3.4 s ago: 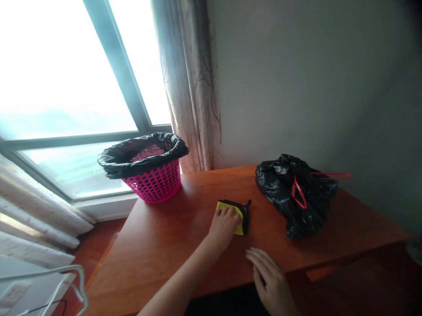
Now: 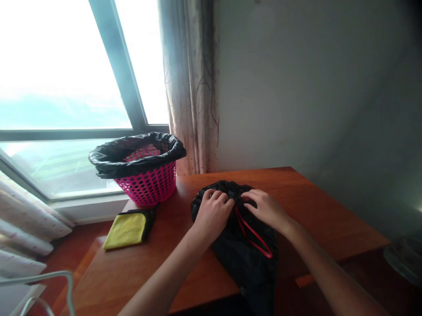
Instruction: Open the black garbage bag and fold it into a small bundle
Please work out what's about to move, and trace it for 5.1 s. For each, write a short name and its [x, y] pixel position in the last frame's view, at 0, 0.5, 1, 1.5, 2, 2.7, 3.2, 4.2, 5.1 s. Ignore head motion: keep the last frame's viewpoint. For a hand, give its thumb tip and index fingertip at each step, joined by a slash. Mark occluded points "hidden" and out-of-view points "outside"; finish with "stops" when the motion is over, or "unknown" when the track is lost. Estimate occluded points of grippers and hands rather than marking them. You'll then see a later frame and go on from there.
left hand: [232, 209]/[234, 206] [200, 211]/[203, 212] [233, 205]/[238, 198] [213, 219]/[215, 222] [212, 230]/[225, 228] [213, 218]/[217, 216] [190, 204]/[201, 186] [199, 209]/[206, 199] unknown
right hand: [247, 203]/[241, 199] [267, 212]/[260, 213] [251, 204]/[248, 197] [274, 212]/[264, 203] [267, 215]/[262, 205] [270, 221]/[256, 212] [291, 221]/[288, 189] [283, 204]/[280, 192] [296, 205]/[293, 192]

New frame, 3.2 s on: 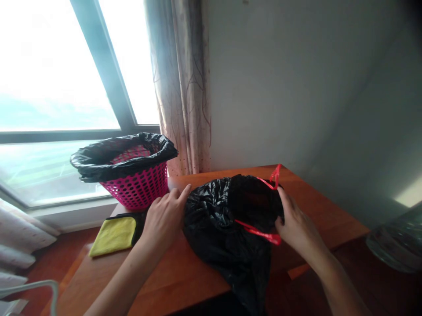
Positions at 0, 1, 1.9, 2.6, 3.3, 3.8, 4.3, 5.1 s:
black garbage bag with red drawstring: [232, 230] [233, 229] [230, 228] [235, 218] [235, 220] [247, 232] [246, 244] [226, 240]
left hand: [180, 205]/[192, 187] [190, 209]/[197, 200] unknown
right hand: [279, 216]/[276, 186] [272, 201]/[269, 189] [284, 201]/[282, 188] [296, 170]/[287, 159] [258, 189]/[249, 177] [244, 289]/[239, 290] [238, 202]/[230, 185] [235, 197]/[229, 189]

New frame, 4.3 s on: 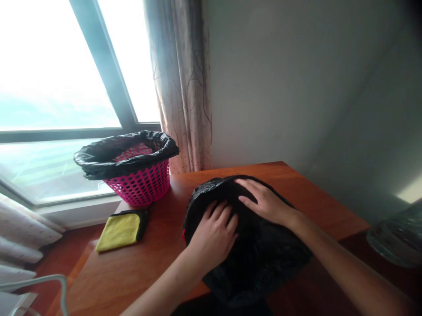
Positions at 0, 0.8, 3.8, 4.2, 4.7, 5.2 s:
black garbage bag with red drawstring: [249, 239] [232, 236] [229, 231] stops
dark gray crumpled cloth: hidden [234, 214] hidden [128, 150] [132, 157] [132, 157]
left hand: [236, 235]/[238, 216] [220, 249]/[229, 218] [121, 171]/[119, 162] [121, 173]/[122, 165] [121, 172]/[122, 164] [124, 174]/[118, 161]

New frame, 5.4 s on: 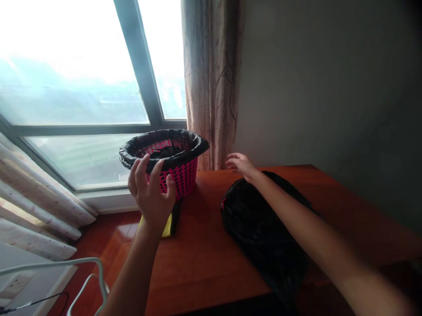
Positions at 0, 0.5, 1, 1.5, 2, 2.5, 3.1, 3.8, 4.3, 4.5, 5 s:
black garbage bag with red drawstring: [264, 233] [264, 233] [274, 229] [279, 225] [272, 229] [267, 230] [263, 220] [260, 218] [253, 220] [254, 220] [256, 207]
left hand: [173, 177]/[166, 161] [225, 208]/[223, 204] [257, 234]/[260, 228] [279, 242]/[283, 230] [266, 225]/[268, 225] [268, 219]/[263, 219] [242, 224]/[238, 219] [235, 225]/[229, 221] [235, 225]/[228, 220] [232, 223]/[224, 217] [223, 221]/[218, 216]
right hand: [229, 160]/[227, 157] [319, 206]/[319, 201] [326, 216]/[322, 211] [339, 209]/[332, 202] [334, 247]/[326, 245] [285, 310]/outside [310, 284]/[303, 290] [308, 286]/[297, 272] outside/[277, 297] [290, 300]/[282, 296] [338, 263]/[333, 261]

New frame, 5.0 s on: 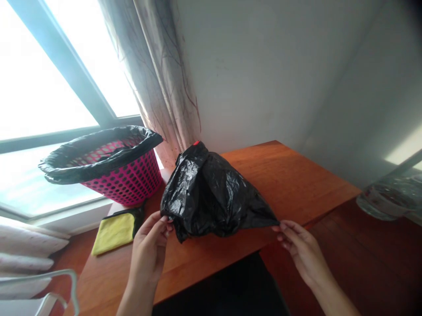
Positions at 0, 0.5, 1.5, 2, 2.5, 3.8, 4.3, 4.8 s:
black garbage bag with red drawstring: [212, 195] [215, 196] [230, 185] [225, 188] [232, 131] [227, 206] [231, 206] [229, 203]
left hand: [169, 218]/[168, 213] [159, 219]/[158, 214] [148, 215]/[146, 209] [170, 208]/[166, 205] unknown
right hand: [281, 226]/[280, 224] [292, 212]/[293, 208] [338, 193]/[341, 188] [298, 188]/[301, 188] [312, 109]/[310, 110] [274, 164]/[274, 167] [245, 145]/[244, 146] [251, 145]/[249, 146]

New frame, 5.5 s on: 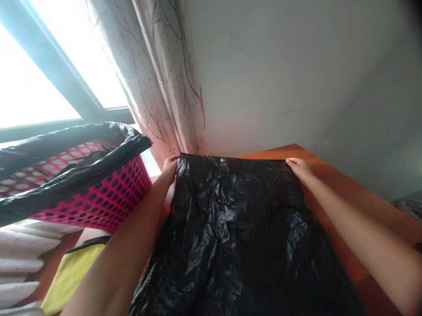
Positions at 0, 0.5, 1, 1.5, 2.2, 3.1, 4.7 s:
black garbage bag with red drawstring: [241, 235] [237, 240] [239, 244] [238, 245] [229, 235] [225, 230] [232, 236]
right hand: [287, 160]/[285, 162] [291, 169]/[290, 168] [299, 196]/[298, 186] [301, 198]/[298, 191] [274, 176]/[274, 168] [290, 200]/[282, 190] [298, 208]/[293, 199]

